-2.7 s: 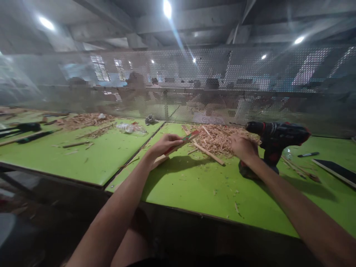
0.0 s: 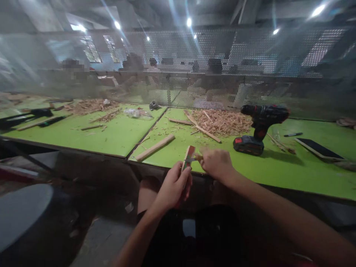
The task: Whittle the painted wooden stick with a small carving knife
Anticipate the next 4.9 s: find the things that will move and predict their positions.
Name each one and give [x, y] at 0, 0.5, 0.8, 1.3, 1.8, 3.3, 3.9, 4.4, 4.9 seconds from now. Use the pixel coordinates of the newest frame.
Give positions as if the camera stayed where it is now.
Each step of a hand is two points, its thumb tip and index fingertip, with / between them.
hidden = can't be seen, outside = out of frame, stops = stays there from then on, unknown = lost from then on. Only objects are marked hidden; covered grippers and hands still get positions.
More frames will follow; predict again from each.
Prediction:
red and green painted wooden stick: [186, 164] [186, 158] [185, 158] [187, 169] [187, 170] [185, 181] [192, 174] [194, 174] [199, 181]
small carving knife: [197, 158] [194, 149] [193, 138] [198, 153] [195, 156] [202, 130] [196, 167] [201, 160] [222, 150]
left hand: [191, 167]/[188, 174] [192, 161]/[191, 166] [197, 166]/[195, 173] [193, 169]/[191, 174] [193, 171]/[191, 178] [191, 184]/[188, 192] [199, 178]/[196, 183] [199, 177]/[197, 184] [205, 188]/[202, 193]
right hand: [198, 153]/[202, 154] [196, 139]/[201, 144] [202, 132]/[204, 135] [200, 152]/[203, 154] [196, 147]/[200, 154] [206, 128]/[211, 129] [201, 160]/[203, 166] [205, 154]/[206, 159] [223, 148]/[227, 152]

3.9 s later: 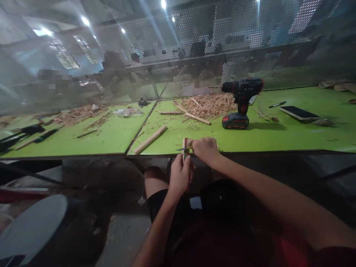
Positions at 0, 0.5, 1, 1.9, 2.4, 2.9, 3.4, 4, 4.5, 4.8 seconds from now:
red and green painted wooden stick: [185, 154] [188, 154] [191, 158] [197, 167] [192, 162] [190, 161] [194, 169] [193, 163] [206, 171] [198, 164]
small carving knife: [190, 148] [194, 142] [211, 129] [205, 141] [200, 149] [197, 145] [211, 124] [200, 155] [208, 142] [213, 133]
left hand: [191, 155]/[190, 161] [192, 155]/[191, 162] [197, 162]/[196, 167] [200, 167]/[198, 173] [198, 162]/[197, 168] [196, 161]/[195, 169] [202, 172]/[200, 178] [200, 163]/[198, 171] [206, 168]/[204, 175] [203, 166]/[201, 171]
right hand: [193, 142]/[196, 147] [196, 135]/[198, 141] [212, 127]/[217, 130] [206, 123]/[209, 126] [202, 141]/[207, 148] [199, 135]/[203, 142] [214, 120]/[218, 124] [203, 146]/[206, 153] unknown

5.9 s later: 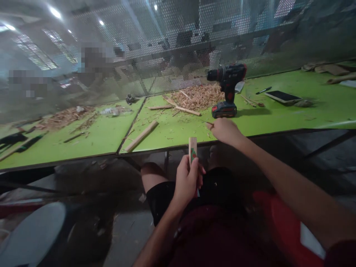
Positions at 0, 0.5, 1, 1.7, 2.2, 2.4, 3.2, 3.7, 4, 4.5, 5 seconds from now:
red and green painted wooden stick: [193, 157] [175, 145] [186, 146] [168, 135] [176, 136] [178, 132] [180, 132] [187, 141] [180, 135] [182, 137] [185, 143]
small carving knife: [211, 125] [201, 146] [197, 114] [189, 155] [190, 145] [193, 149] [192, 151] [195, 140] [196, 134] [192, 146] [200, 122]
left hand: [199, 158]/[198, 163] [173, 145]/[171, 144] [187, 170]/[190, 167] [188, 155]/[185, 153] [191, 156]/[189, 155] [190, 155]/[181, 148] [189, 156]/[183, 147] [191, 158]/[187, 152] [188, 158]/[184, 148] [193, 158]/[187, 149] [196, 163]/[192, 152]
right hand: [207, 123]/[215, 129] [191, 148]/[191, 151] [188, 128]/[192, 131] [188, 147]/[196, 152] [191, 137]/[198, 142] [193, 143]/[199, 146] [194, 141]/[200, 146] [198, 112]/[200, 116] [199, 130]/[199, 132] [193, 138]/[199, 143] [202, 123]/[204, 125]

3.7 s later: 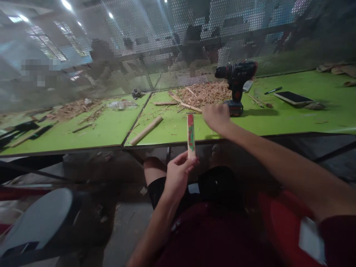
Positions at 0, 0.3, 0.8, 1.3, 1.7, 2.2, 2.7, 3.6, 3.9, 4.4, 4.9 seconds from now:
red and green painted wooden stick: [191, 138] [184, 131] [186, 134] [189, 139] [184, 137] [192, 146] [192, 148] [186, 145] [191, 151] [179, 143] [189, 148]
small carving knife: [198, 138] [200, 132] [195, 143] [205, 120] [198, 154] [201, 127] [205, 125] [194, 139] [193, 141] [189, 145] hidden
left hand: [194, 155]/[190, 149] [191, 154]/[187, 145] [195, 154]/[190, 146] [199, 160]/[195, 149] [200, 161]/[191, 143] [204, 168]/[194, 151] [203, 174]/[192, 150] [198, 153]/[190, 152] [199, 160]/[192, 157] [191, 150]/[184, 150] [195, 155]/[188, 157]
right hand: [203, 110]/[204, 114] [203, 128]/[203, 130] [197, 136]/[202, 141] [206, 121]/[208, 124] [198, 147]/[203, 151] [201, 122]/[206, 128] [206, 121]/[211, 125] [194, 131]/[199, 136] [211, 111]/[212, 114] [193, 136]/[195, 140] [199, 112]/[201, 114]

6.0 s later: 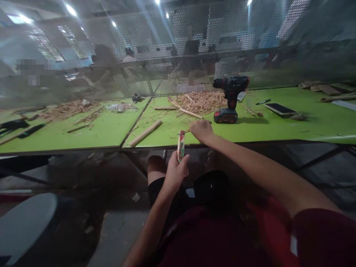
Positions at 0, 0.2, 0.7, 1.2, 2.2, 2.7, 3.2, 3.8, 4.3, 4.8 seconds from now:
red and green painted wooden stick: [181, 148] [184, 150] [178, 146] [183, 149] [173, 147] [174, 147] [176, 150] [177, 151] [179, 151] [182, 155]
small carving knife: [189, 131] [188, 133] [186, 137] [186, 137] [185, 137] [189, 129] [188, 136] [187, 141] [198, 130] [201, 122]
left hand: [192, 153]/[184, 157] [193, 158]/[187, 161] [188, 152]/[182, 154] [193, 159]/[187, 159] [179, 157]/[176, 159] [180, 157]/[177, 160] [181, 158]/[179, 162] [181, 159]/[179, 164] [183, 160]/[181, 165] [183, 165]/[182, 169]
right hand: [195, 126]/[194, 127] [209, 113]/[210, 114] [188, 131]/[193, 135] [203, 112]/[208, 113] [192, 135]/[188, 134] [192, 132]/[187, 132] [190, 138]/[189, 137] [189, 143]/[188, 140] [200, 131]/[197, 129] [206, 122]/[204, 122]

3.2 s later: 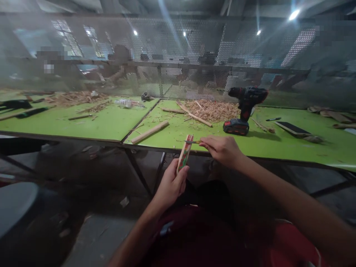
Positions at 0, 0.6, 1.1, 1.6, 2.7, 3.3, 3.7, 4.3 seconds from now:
red and green painted wooden stick: [185, 155] [185, 157] [187, 158] [190, 162] [188, 157] [189, 162] [188, 160] [190, 164]
small carving knife: [198, 142] [197, 147] [210, 137] [212, 130] [197, 154] [218, 129] [199, 157] [219, 132]
left hand: [190, 165]/[185, 170] [189, 167]/[185, 172] [191, 168]/[187, 174] [190, 173]/[188, 178] [188, 168]/[188, 172] [187, 174]/[186, 177] [189, 172]/[187, 176] [191, 177]/[188, 181]
right hand: [201, 145]/[198, 143] [200, 150]/[197, 147] [212, 139]/[208, 137] [218, 130]/[215, 130] [200, 156]/[198, 154] [219, 133]/[215, 133] [204, 157]/[200, 154] [221, 133]/[218, 133]

